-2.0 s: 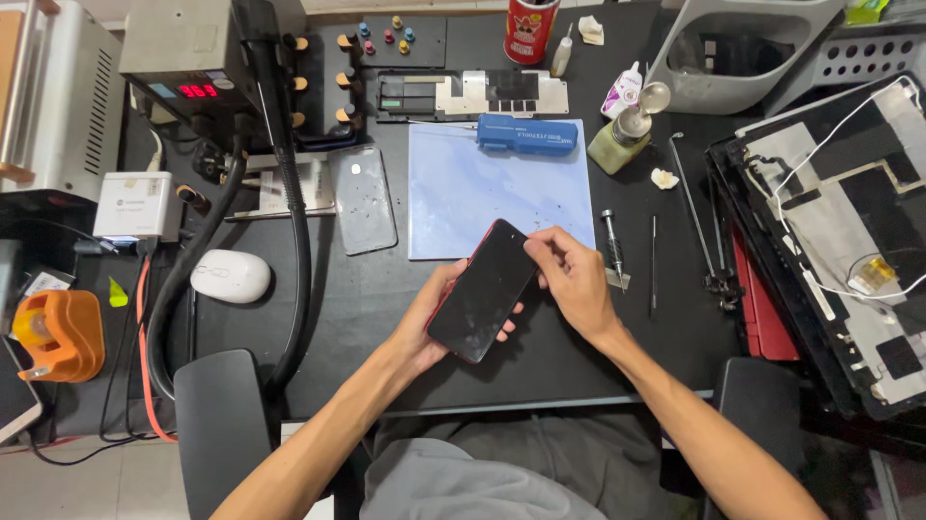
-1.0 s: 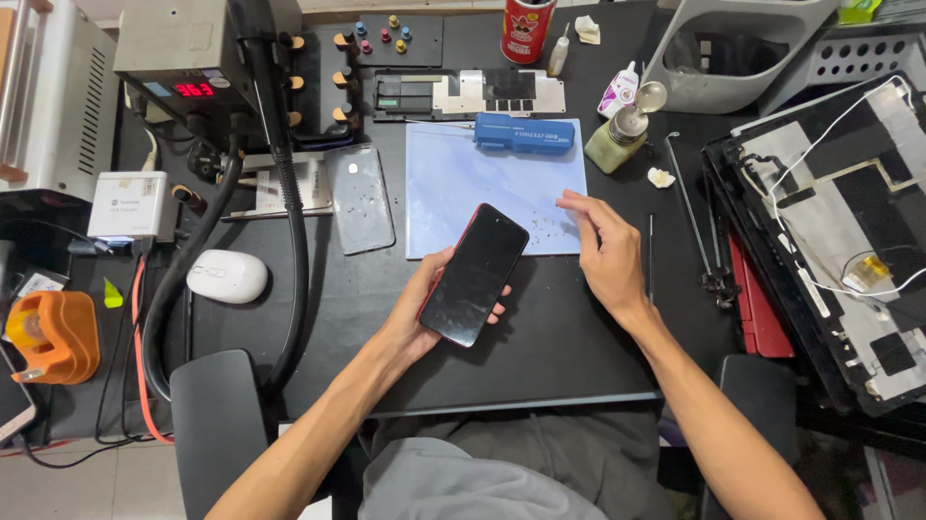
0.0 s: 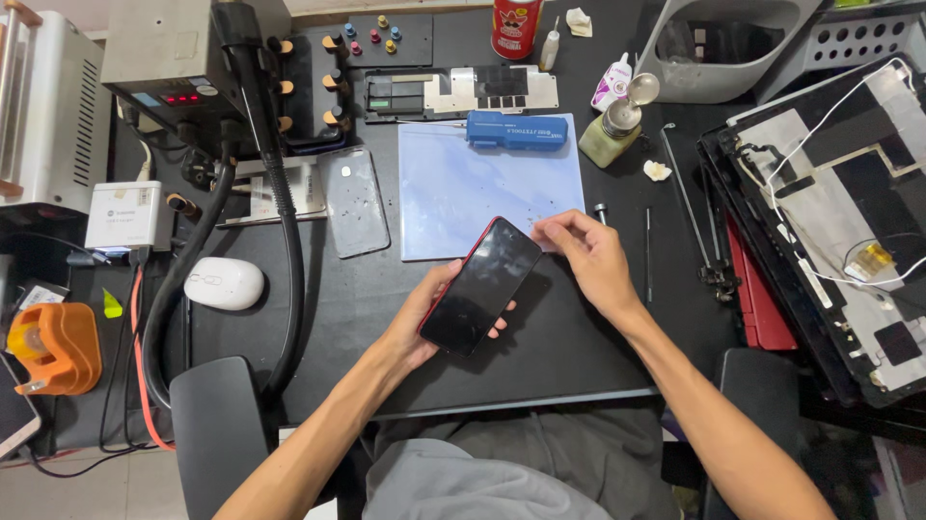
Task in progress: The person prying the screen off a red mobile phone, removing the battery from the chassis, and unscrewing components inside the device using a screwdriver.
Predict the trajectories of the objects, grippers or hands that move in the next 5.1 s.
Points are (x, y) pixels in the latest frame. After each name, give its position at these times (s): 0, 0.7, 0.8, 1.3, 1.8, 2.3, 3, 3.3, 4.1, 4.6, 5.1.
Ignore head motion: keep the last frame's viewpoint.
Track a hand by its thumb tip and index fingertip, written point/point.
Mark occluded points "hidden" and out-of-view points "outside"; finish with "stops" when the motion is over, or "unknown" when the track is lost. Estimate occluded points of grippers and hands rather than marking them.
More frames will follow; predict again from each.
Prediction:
red smartphone with black screen: (480, 286) (492, 299) (487, 292) (483, 291) (480, 294) (470, 287) (455, 268) (469, 300) (360, 232) (386, 244) (467, 322)
left hand: (454, 261)/(502, 279) (470, 273)/(513, 296) (464, 267)/(510, 287) (458, 263)/(503, 284) (458, 262)/(505, 282) (452, 264)/(488, 276) (425, 246)/(478, 258) (456, 278)/(490, 291) (313, 218)/(377, 208) (345, 230)/(406, 224) (470, 313)/(490, 323)
right hand: (549, 227)/(537, 228) (546, 231)/(541, 239) (558, 221)/(560, 214) (492, 278)/(512, 232) (499, 270)/(515, 227) (438, 353)/(485, 239) (577, 232)/(582, 244) (508, 298)/(516, 219) (480, 376)/(476, 301) (477, 393)/(470, 316) (530, 314)/(543, 250)

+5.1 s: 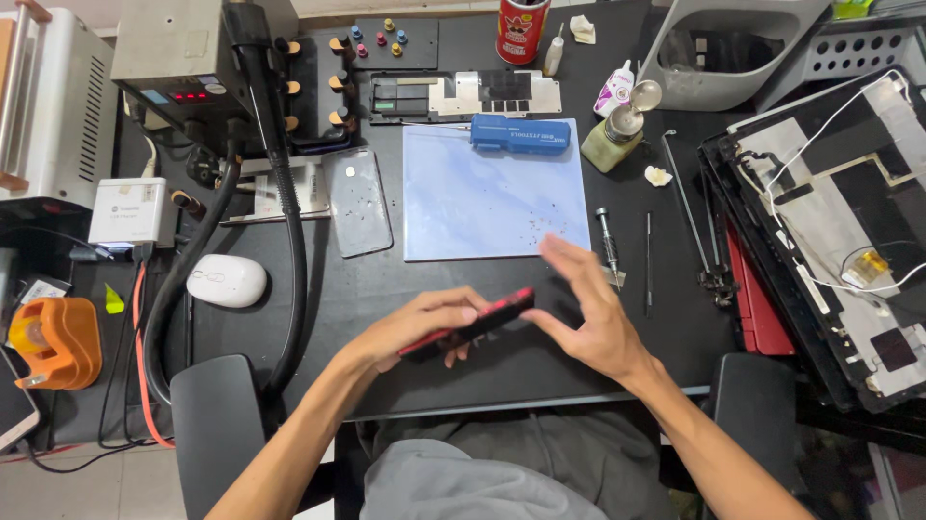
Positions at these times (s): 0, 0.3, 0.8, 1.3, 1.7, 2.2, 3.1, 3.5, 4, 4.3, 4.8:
red smartphone with black screen: (469, 322) (478, 286) (465, 302) (464, 308) (465, 303) (461, 301) (452, 302) (457, 299) (458, 300) (460, 301) (469, 307)
left hand: (472, 312)/(491, 323) (383, 228)/(452, 253) (481, 297)/(462, 253) (493, 303)/(460, 253) (493, 304)/(448, 246) (493, 300)/(436, 238) (477, 283)/(438, 249) (484, 285)/(438, 244) (479, 276)/(442, 246) (459, 265)/(441, 249) (470, 270)/(454, 251)
right hand: (531, 315)/(545, 250) (530, 310)/(538, 297) (460, 389)/(479, 361) (477, 364)/(469, 359) (476, 361)/(472, 359) (475, 358)/(479, 363) (485, 341)/(463, 304) (480, 344)/(465, 301) (477, 345)/(467, 309) (483, 330)/(472, 312) (494, 310)/(488, 301)

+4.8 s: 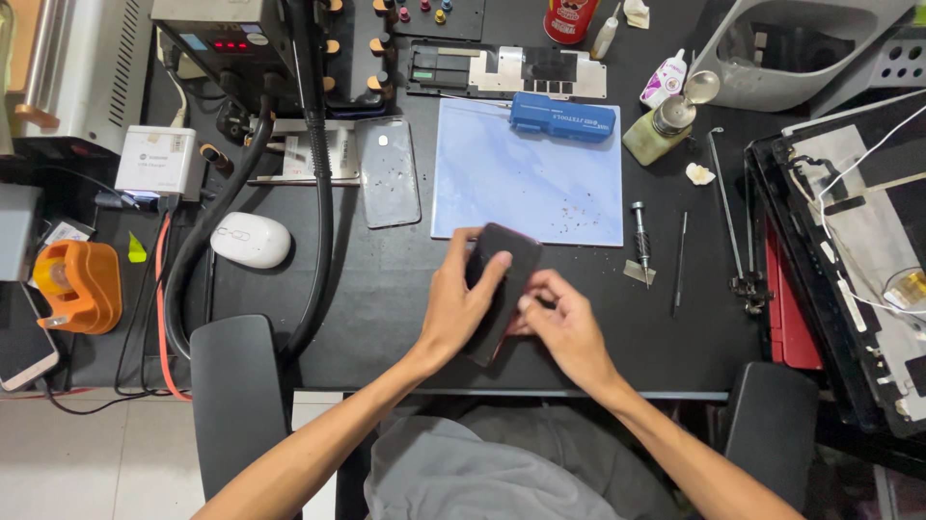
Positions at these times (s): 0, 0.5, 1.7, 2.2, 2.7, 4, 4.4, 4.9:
red smartphone with black screen: (498, 293) (496, 294) (498, 299) (501, 298) (501, 297) (506, 325) (506, 334) (511, 341)
left hand: (505, 256)/(488, 235) (534, 293)/(500, 238) (538, 299)/(501, 240) (537, 309)/(502, 238) (528, 314)/(506, 240) (523, 367)/(536, 272) (514, 376)/(551, 272) (518, 382)/(553, 280)
right hand: (523, 299)/(516, 289) (546, 280)/(538, 247) (542, 285)/(537, 247) (547, 280)/(540, 251) (559, 270)/(538, 262) (555, 285)/(545, 300) (556, 299)/(534, 293) (557, 306)/(537, 307)

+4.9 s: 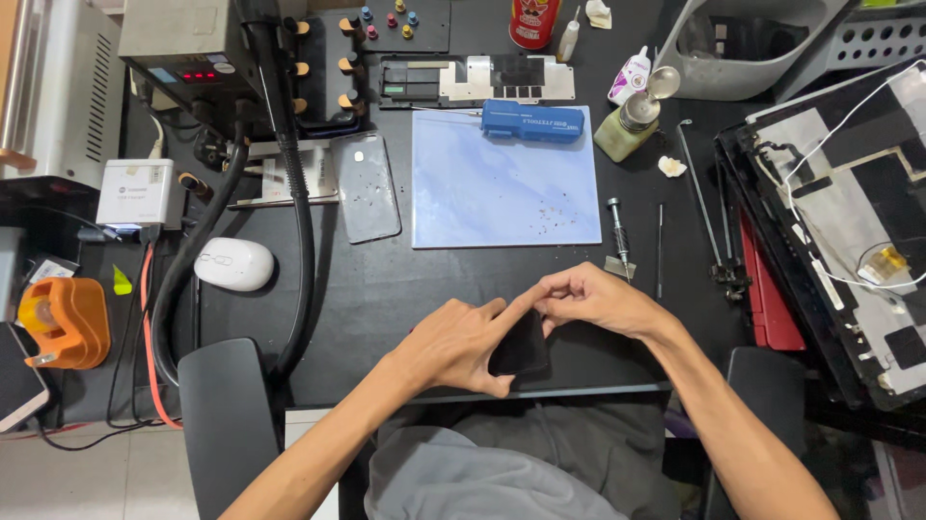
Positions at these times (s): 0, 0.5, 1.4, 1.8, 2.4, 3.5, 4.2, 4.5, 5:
red smartphone with black screen: (498, 344) (490, 343) (495, 338) (494, 340) (497, 337) (468, 274) (468, 272) (538, 296) (502, 366)
left hand: (507, 384)/(534, 281) (501, 382)/(551, 300) (508, 347)/(577, 355) (516, 344)/(578, 356) (511, 340)/(582, 357) (480, 278)/(426, 228) (473, 279)/(417, 233) (466, 266)/(492, 284) (532, 359)/(531, 363)
right hand: (541, 307)/(523, 309) (554, 319)/(531, 317) (563, 351)/(549, 333) (563, 344)/(560, 332) (565, 344)/(566, 338) (512, 327)/(517, 306) (518, 315)/(521, 292) (602, 270)/(593, 269) (530, 295)/(524, 282)

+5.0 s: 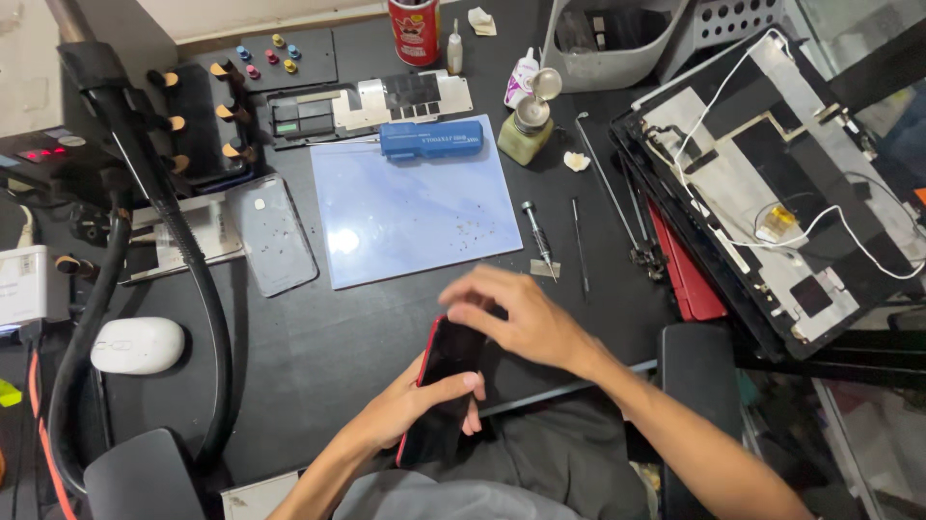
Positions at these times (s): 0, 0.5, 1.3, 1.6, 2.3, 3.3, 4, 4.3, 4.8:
red smartphone with black screen: (444, 390) (404, 360) (386, 347) (378, 343) (361, 344) (360, 345) (359, 345) (366, 343) (357, 342)
blue rotary tool with thin metal rod: (431, 140) (416, 133) (466, 218) (502, 317) (472, 333) (469, 333) (466, 337) stops
left hand: (471, 378)/(474, 379) (419, 344)/(421, 300) (397, 336)/(404, 288) (393, 331)/(390, 295) (373, 335)/(364, 295) stops
right hand: (456, 315)/(450, 301) (409, 159)/(414, 104) (455, 213)/(458, 200) (495, 330)/(494, 309) (463, 352)/(469, 324) (457, 350)/(467, 329) (457, 355)/(465, 328) stops

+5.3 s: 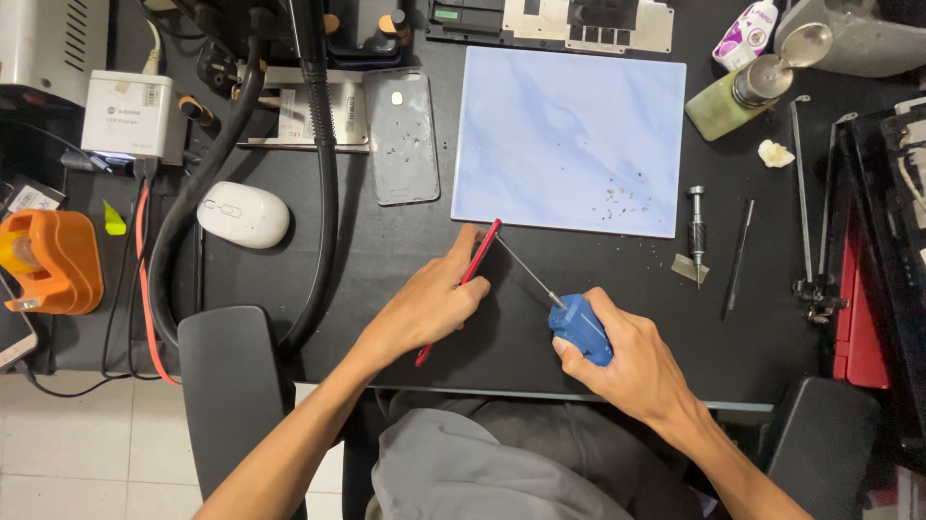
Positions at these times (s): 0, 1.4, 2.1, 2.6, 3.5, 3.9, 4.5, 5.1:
left hand: (482, 288)/(483, 234) (481, 284)/(475, 222) (486, 285)/(484, 228) (483, 285)/(480, 222) (483, 283)/(479, 219) (483, 281)/(476, 219) (484, 281)/(477, 221) (482, 287)/(491, 258)

